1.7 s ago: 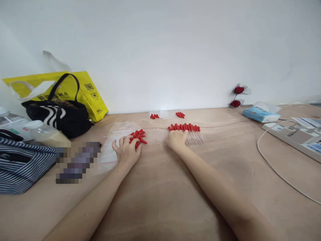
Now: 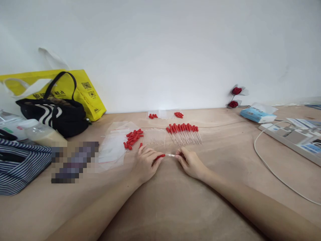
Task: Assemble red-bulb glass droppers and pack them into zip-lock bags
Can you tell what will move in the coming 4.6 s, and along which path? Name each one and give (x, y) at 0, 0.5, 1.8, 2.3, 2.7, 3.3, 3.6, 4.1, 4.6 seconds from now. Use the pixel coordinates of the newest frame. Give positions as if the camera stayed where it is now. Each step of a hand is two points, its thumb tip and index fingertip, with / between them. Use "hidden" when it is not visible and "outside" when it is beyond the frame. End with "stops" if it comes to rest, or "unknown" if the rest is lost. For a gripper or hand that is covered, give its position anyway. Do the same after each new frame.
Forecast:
red rubber bulb: (161, 156) (162, 158) (159, 158) (167, 129) stops
clear glass dropper tube: (173, 155) (170, 158) (168, 158) (168, 135) (169, 135) stops
red rubber bulb: hidden hidden hidden hidden (138, 148) (158, 156) (163, 157) (162, 156) (163, 162)
clear glass dropper tube: hidden hidden hidden hidden hidden (170, 139) (176, 153) (171, 157) (170, 160)
left hand: (162, 158)/(164, 157) (163, 158)/(165, 159) (161, 159)/(162, 157) (144, 146)/(139, 146) (142, 145)/(137, 148) (158, 156)/(157, 156) (162, 157)/(166, 156) (162, 157)/(165, 157) (165, 162)/(166, 164)
right hand: (177, 156)/(177, 158) (176, 160)/(173, 162) (174, 160)/(171, 158) (168, 136)/(168, 136) (164, 136)/(166, 138) (172, 141)/(172, 142) (187, 157)/(177, 153) (178, 162)/(171, 157) (179, 160)/(173, 162)

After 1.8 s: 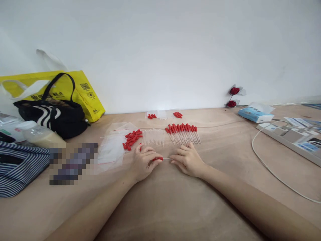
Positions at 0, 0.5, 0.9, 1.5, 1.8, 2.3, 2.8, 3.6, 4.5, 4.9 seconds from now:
red rubber bulb: (158, 159) (166, 129) (164, 129) (164, 129) (164, 129) (164, 129) (164, 129) (164, 129) hidden hidden
clear glass dropper tube: (168, 159) (167, 135) (168, 136) (168, 137) (169, 138) (169, 138) (169, 138) (169, 138) hidden hidden
red rubber bulb: hidden hidden (138, 149) (157, 156) (162, 157) (162, 156) (162, 162) (159, 162) (165, 130) (164, 129)
clear glass dropper tube: hidden hidden hidden (169, 140) (175, 153) (170, 157) (169, 161) (168, 161) hidden hidden
left hand: (160, 159)/(161, 157) (143, 147)/(138, 146) (141, 146)/(136, 148) (157, 156)/(156, 157) (162, 157)/(165, 156) (162, 157)/(164, 157) (164, 162)/(165, 164) (165, 163)/(163, 165) (135, 144)/(132, 141) (136, 142)/(131, 139)
right hand: (173, 160)/(171, 158) (167, 137)/(167, 136) (163, 137)/(166, 138) (171, 142)/(171, 143) (186, 157)/(176, 153) (177, 162)/(170, 158) (178, 160)/(172, 162) (172, 162)/(169, 162) (169, 134)/(169, 133) (165, 134)/(166, 136)

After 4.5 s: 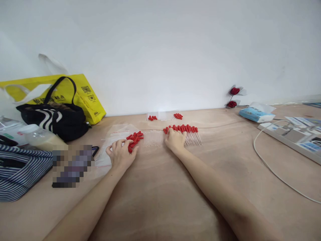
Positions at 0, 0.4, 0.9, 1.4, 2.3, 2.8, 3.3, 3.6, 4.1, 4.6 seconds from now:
red rubber bulb: hidden (131, 144) (131, 143) (164, 163) (163, 157) (165, 164) (166, 166) (164, 164) (163, 143) (163, 131)
clear glass dropper tube: hidden hidden hidden (178, 149) (172, 159) (173, 164) (172, 166) (172, 163) (170, 149) (169, 146)
left hand: (136, 146)/(132, 143) (136, 144)/(132, 141) (135, 140)/(133, 141) (161, 165)/(161, 163) (164, 159)/(166, 159) (166, 164)/(167, 166) (168, 167)/(169, 169) (167, 165)/(169, 166) (150, 152)/(147, 143) (135, 147)/(131, 144)
right hand: (169, 135)/(169, 134) (165, 136)/(166, 137) (163, 137)/(164, 138) (182, 150)/(179, 151) (178, 164)/(173, 163) (180, 163)/(174, 165) (177, 165)/(174, 167) (176, 164)/(172, 164) (173, 154)/(169, 151) (164, 138)/(164, 139)

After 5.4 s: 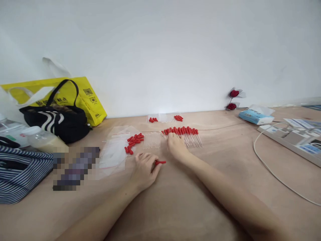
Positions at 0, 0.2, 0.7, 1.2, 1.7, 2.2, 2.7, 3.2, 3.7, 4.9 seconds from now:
red rubber bulb: (160, 162) (164, 161) (163, 159) (165, 165) (166, 168) (161, 162) (163, 132) stops
clear glass dropper tube: (165, 137) (178, 151) (174, 159) (173, 165) (173, 167) (170, 163) (166, 139) hidden hidden (166, 142)
red rubber bulb: hidden hidden hidden hidden hidden hidden hidden (129, 150) (127, 151) (164, 165)
left hand: (159, 163)/(158, 163) (161, 163)/(165, 160) (164, 161)/(166, 160) (166, 165)/(169, 167) (169, 169)/(170, 171) (162, 162)/(163, 161) (137, 148)/(136, 144) (135, 149)/(128, 146) (134, 150)/(128, 152) (164, 166)/(165, 166)
right hand: (170, 141)/(169, 141) (185, 154)/(179, 153) (184, 164)/(174, 159) (181, 166)/(176, 167) (177, 167)/(174, 168) (178, 166)/(173, 163) (169, 141)/(168, 143) (165, 141)/(167, 140) (160, 142)/(163, 143) (188, 161)/(188, 158)

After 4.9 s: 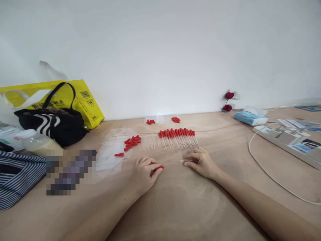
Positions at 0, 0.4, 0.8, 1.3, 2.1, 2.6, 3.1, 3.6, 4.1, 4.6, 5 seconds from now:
red rubber bulb: (160, 167) (158, 162) (160, 161) (160, 164) (161, 169) (164, 137) (163, 135) hidden hidden hidden hidden
clear glass dropper tube: (177, 162) (172, 159) (170, 158) (169, 165) (169, 168) (169, 144) hidden hidden hidden hidden hidden
red rubber bulb: (119, 155) (119, 155) (119, 155) (119, 155) (119, 155) (120, 154) (120, 154) (135, 154) (150, 160) (159, 166) (159, 163)
clear glass dropper tube: hidden hidden hidden hidden hidden hidden hidden hidden (166, 146) (174, 162) (171, 161)
left hand: (160, 169)/(162, 168) (158, 164)/(161, 163) (159, 163)/(163, 161) (160, 165)/(163, 165) (164, 169)/(165, 171) (139, 154)/(135, 146) (123, 154)/(120, 152) (136, 155)/(135, 154) (151, 162)/(151, 160) (162, 167)/(163, 163) (162, 164)/(162, 164)
right hand: (185, 163)/(184, 160) (176, 159)/(178, 160) (176, 159)/(177, 162) (174, 165)/(171, 167) (173, 168)/(170, 168) (172, 149)/(170, 148) (166, 141)/(166, 141) (159, 142)/(160, 143) (169, 148)/(170, 147) (179, 163)/(182, 161) (177, 160)/(179, 163)

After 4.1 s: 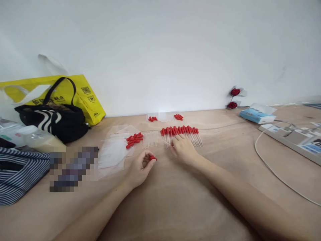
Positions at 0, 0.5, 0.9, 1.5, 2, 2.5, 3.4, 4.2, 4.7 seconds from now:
red rubber bulb: (152, 158) (162, 165) (163, 161) (163, 162) (163, 169) (162, 166) (172, 135) hidden hidden
clear glass dropper tube: (169, 143) (177, 160) (174, 159) (170, 163) (171, 166) (169, 166) hidden hidden hidden
red rubber bulb: hidden hidden hidden hidden hidden hidden (129, 146) (146, 154) (163, 162)
clear glass dropper tube: hidden hidden hidden hidden hidden hidden hidden (158, 136) (175, 161)
left hand: (154, 160)/(154, 158) (164, 166)/(166, 161) (164, 162)/(164, 162) (163, 163)/(166, 163) (166, 168)/(169, 170) (163, 164)/(164, 165) (131, 146)/(131, 145) (146, 154)/(148, 153) (165, 164)/(166, 162)
right hand: (171, 146)/(173, 145) (183, 162)/(185, 159) (180, 158)/(182, 161) (177, 165)/(174, 167) (176, 166)/(174, 167) (173, 167)/(172, 167) (170, 136)/(171, 136) (162, 139)/(163, 140) (185, 164)/(177, 160)

